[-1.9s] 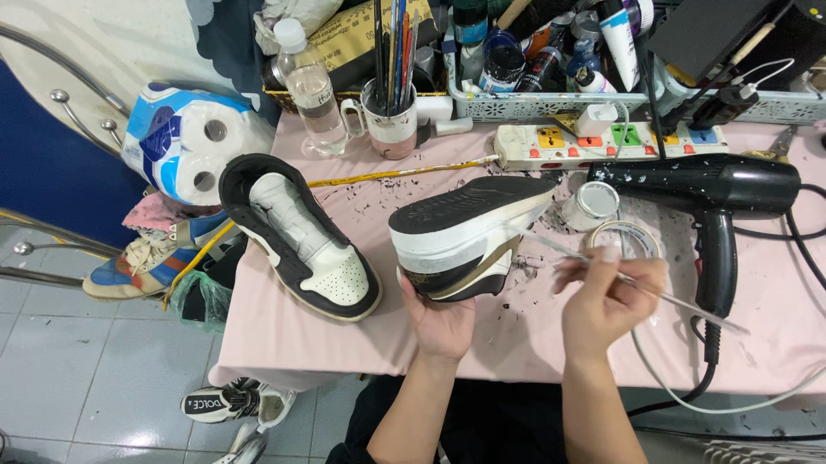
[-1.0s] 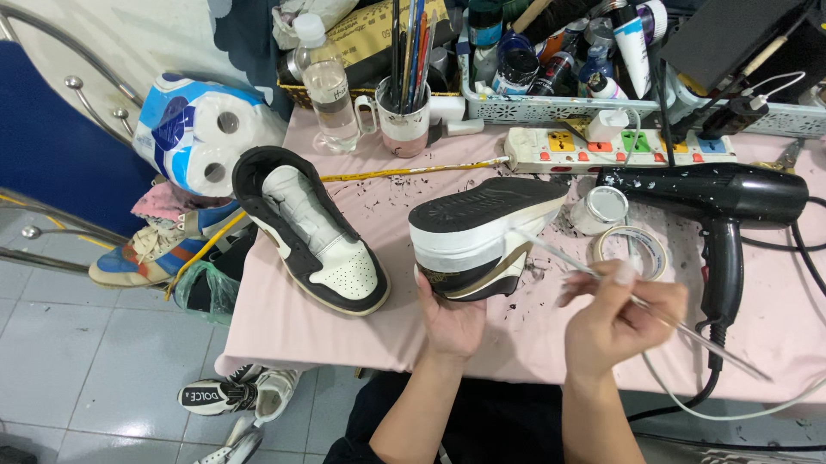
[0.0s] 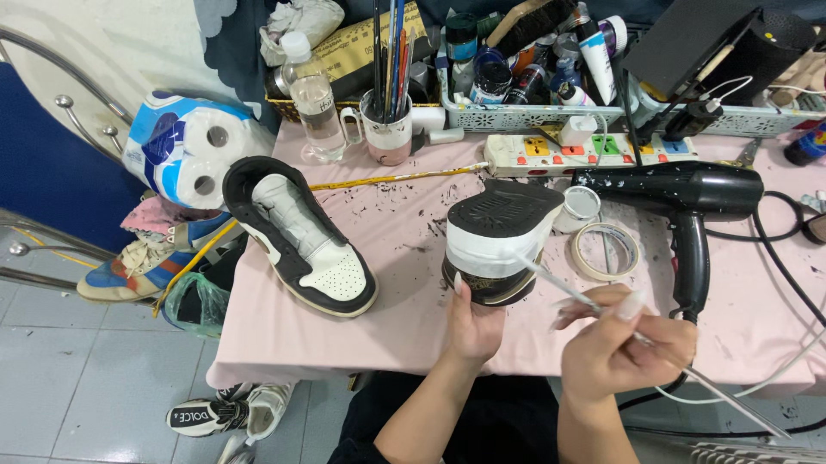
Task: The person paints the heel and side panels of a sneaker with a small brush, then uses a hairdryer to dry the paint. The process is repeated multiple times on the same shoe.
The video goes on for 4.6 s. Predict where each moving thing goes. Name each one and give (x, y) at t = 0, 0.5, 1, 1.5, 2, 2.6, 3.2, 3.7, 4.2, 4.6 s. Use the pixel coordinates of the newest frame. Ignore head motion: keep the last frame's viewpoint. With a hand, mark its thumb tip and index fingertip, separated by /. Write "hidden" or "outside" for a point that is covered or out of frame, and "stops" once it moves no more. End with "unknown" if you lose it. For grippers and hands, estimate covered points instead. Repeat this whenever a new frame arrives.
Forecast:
black and white sneaker with brown swoosh and taped sole: (498, 241) (476, 240) (460, 240) stops
thin silver paintbrush: (648, 342) (584, 299) (560, 274) (551, 280) (570, 275) (599, 272) (573, 273) (586, 301) (626, 263) (586, 281)
left hand: (460, 285)/(481, 245) (416, 276)/(447, 242) (393, 275)/(426, 243) (392, 277)/(425, 243) (391, 277)/(424, 245) (391, 277)/(428, 246) (388, 275)/(421, 245) stops
right hand: (627, 300)/(642, 316) (570, 273)/(583, 284) (545, 255)/(558, 266) (530, 263)/(541, 270) (554, 253)/(565, 266) (580, 249)/(591, 262) (556, 257)/(566, 269) (560, 266)/(572, 277) (606, 239)/(615, 254) (555, 266)/(564, 273)

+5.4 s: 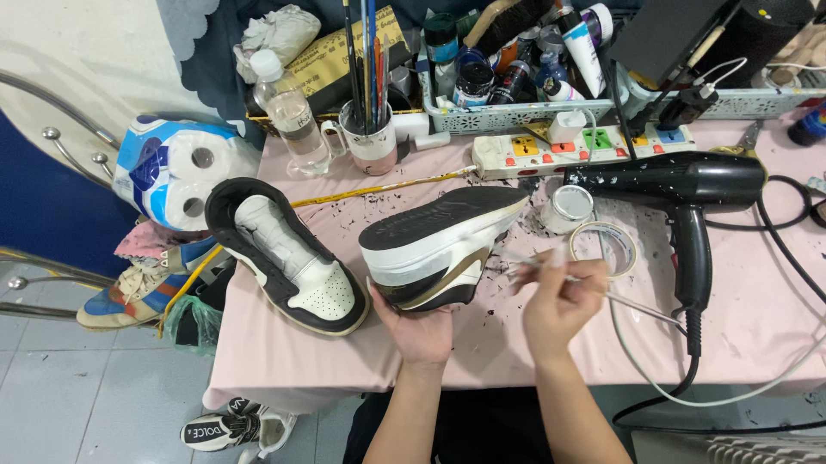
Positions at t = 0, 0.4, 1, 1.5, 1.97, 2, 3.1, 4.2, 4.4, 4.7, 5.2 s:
black and white sneaker with brown swoosh and taped sole: (436, 247) (440, 245) (474, 242) (493, 257) (444, 248) (441, 249) (395, 245) (396, 233) (416, 226) (420, 221) (380, 233)
thin silver paintbrush: (591, 289) (556, 317) (493, 372) (530, 356) (566, 340) stops
black hair dryer: (678, 182) (678, 182) (678, 182) (678, 182) (678, 182) (678, 182) (752, 242) (758, 244) (764, 238) (792, 253) (778, 256)
left hand: (371, 289)/(399, 252) (375, 287)/(408, 251) (423, 283)/(467, 266) (471, 296)/(478, 249) (543, 321)/(542, 297) (543, 320)/(542, 297) (506, 279)/(499, 256) (471, 274)/(465, 244) (459, 273)/(440, 232) (482, 270)/(470, 232) (494, 268)/(488, 250)
right hand: (553, 258)/(565, 268) (540, 276)/(546, 284) (483, 331)/(477, 331) (639, 306)/(654, 301) (673, 277)/(721, 260) (685, 273)/(739, 259) (719, 318)/(766, 296) (726, 310)/(771, 294) (734, 306)/(781, 295) (776, 320)/outside (756, 322)/(822, 297)

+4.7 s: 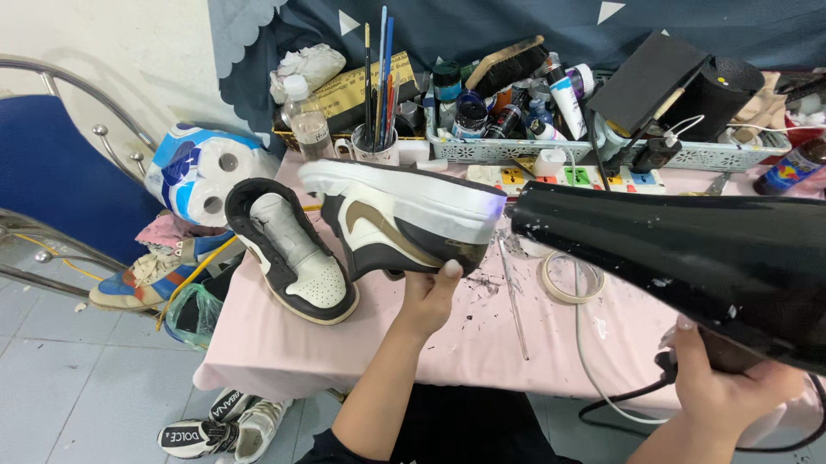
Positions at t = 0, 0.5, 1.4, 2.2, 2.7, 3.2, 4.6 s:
black and white sneaker with brown swoosh and taped sole: (408, 219) (373, 226) (422, 224) (411, 235) (401, 235) (407, 229) (398, 226)
black hair dryer: (703, 264) (692, 265) (694, 273) (646, 222) (638, 204) (646, 179) (651, 172)
left hand: (456, 264)/(449, 234) (467, 264)/(464, 250) (424, 263)/(412, 221) (352, 254)/(393, 214) (337, 254)/(372, 215) (332, 245)/(361, 211) (322, 235)/(344, 207)
right hand: (685, 311)/(737, 296) (669, 311)/(714, 289) (673, 317)/(717, 305) (614, 280)/(651, 257) (612, 273)/(646, 252) (611, 243)/(645, 226) (625, 230)/(654, 208)

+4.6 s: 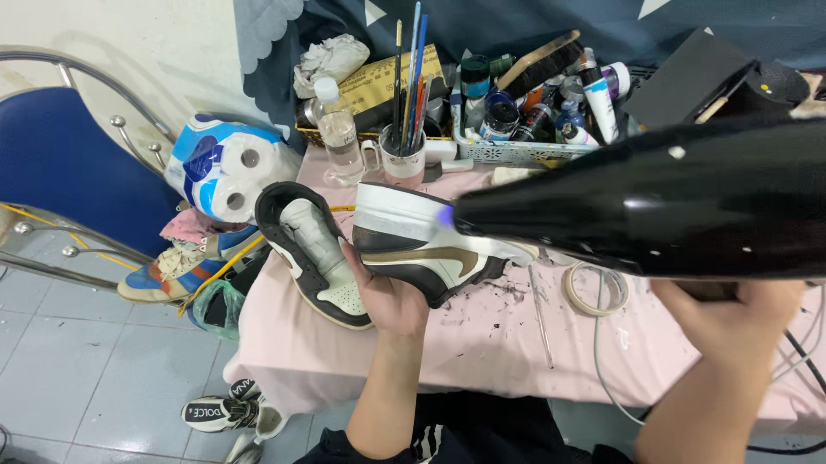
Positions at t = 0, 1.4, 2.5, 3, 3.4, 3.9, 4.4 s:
black and white sneaker with brown swoosh and taped sole: (419, 242) (419, 243) (425, 236) (431, 238) (456, 234) (440, 223) (414, 231)
black hair dryer: (684, 204) (691, 195) (708, 256) (717, 239) (732, 266) (760, 294) (747, 279)
left hand: (344, 250)/(366, 223) (339, 250)/(361, 223) (352, 248)/(388, 213) (354, 253)/(399, 215) (441, 252)/(466, 230) (502, 281)/(499, 261) (504, 283)/(500, 262)
right hand: (654, 263)/(686, 244) (659, 258)/(694, 243) (679, 300)/(726, 282) (683, 288)/(715, 280) (703, 312)/(737, 306) (737, 332)/(776, 327) (715, 320)/(757, 311)

